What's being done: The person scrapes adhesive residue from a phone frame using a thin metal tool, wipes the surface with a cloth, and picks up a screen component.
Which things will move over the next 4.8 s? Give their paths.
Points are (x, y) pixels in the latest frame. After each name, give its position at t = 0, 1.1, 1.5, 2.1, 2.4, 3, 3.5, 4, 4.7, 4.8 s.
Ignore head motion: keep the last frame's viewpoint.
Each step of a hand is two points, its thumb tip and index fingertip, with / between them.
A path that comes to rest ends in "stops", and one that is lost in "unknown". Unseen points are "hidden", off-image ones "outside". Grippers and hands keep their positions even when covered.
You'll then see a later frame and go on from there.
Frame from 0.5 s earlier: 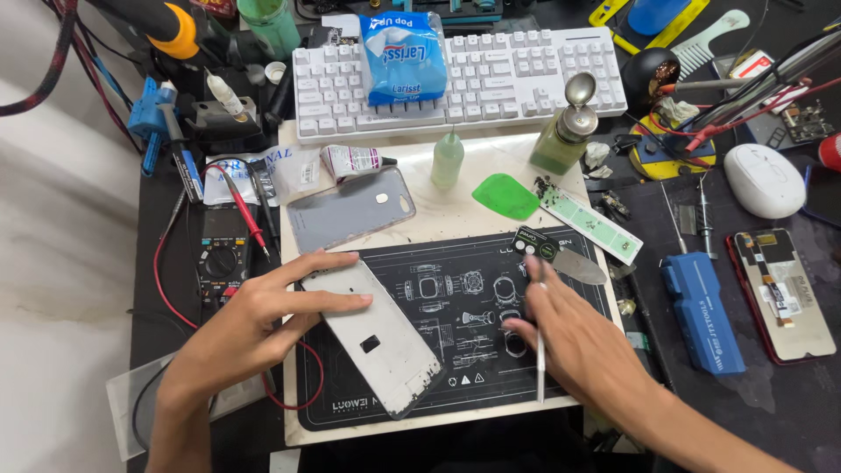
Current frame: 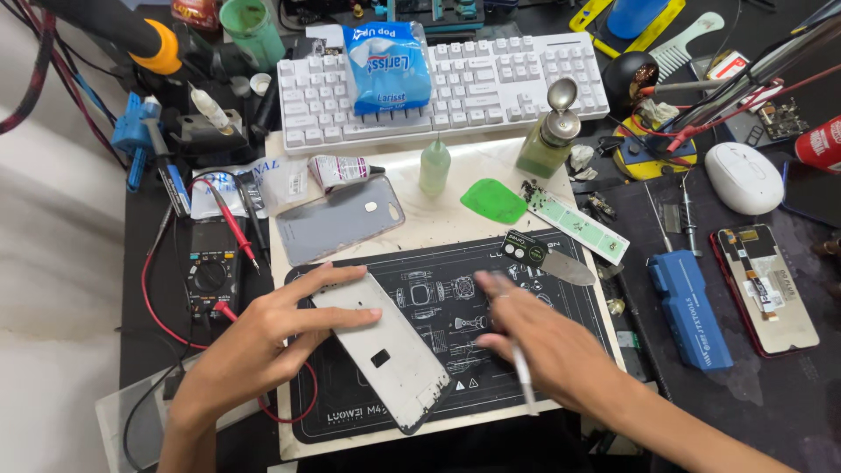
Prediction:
silver phone frame: (382, 348) (433, 364) (442, 348) (464, 327) (464, 326) (459, 332) stops
thin metal craft knife: (519, 357) (511, 378) (571, 353) (549, 334) (557, 347) (542, 346) (545, 360) (550, 381) (548, 367) (548, 366)
left hand: (322, 335)/(374, 315) (379, 346)/(427, 330) (399, 335)/(438, 315) (428, 344)/(455, 300) (432, 342)/(456, 297) (425, 343)/(454, 302) stops
right hand: (485, 344)/(506, 322) (475, 362)/(486, 341) (532, 331)/(546, 313) (512, 325)/(522, 308) (517, 337)/(524, 324) (506, 334)/(510, 324) (507, 350)/(513, 335) (514, 364)/(519, 348) (510, 352)/(519, 341) (511, 353)/(520, 340)

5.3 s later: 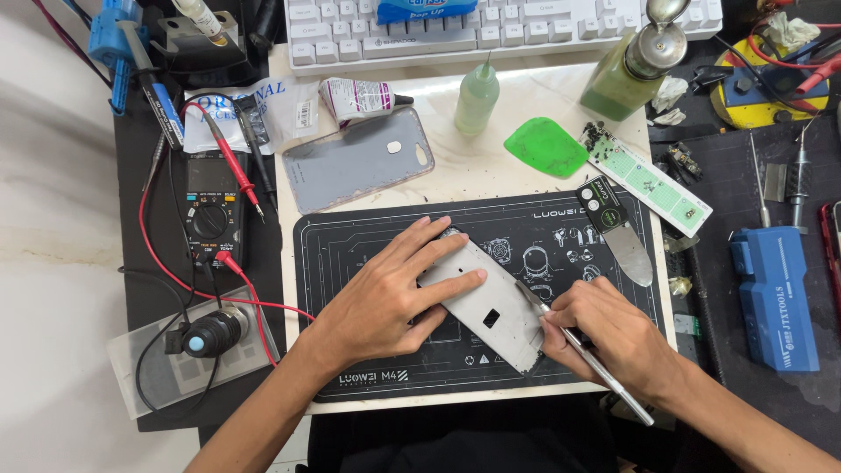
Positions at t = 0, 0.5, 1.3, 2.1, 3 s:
thin metal craft knife: (586, 353) (584, 347) (574, 342) (558, 333) (547, 322)
right hand: (541, 334)/(558, 324) (534, 330)/(550, 313) (529, 330)/(543, 315) (515, 314)/(528, 303) (514, 308)/(519, 296)

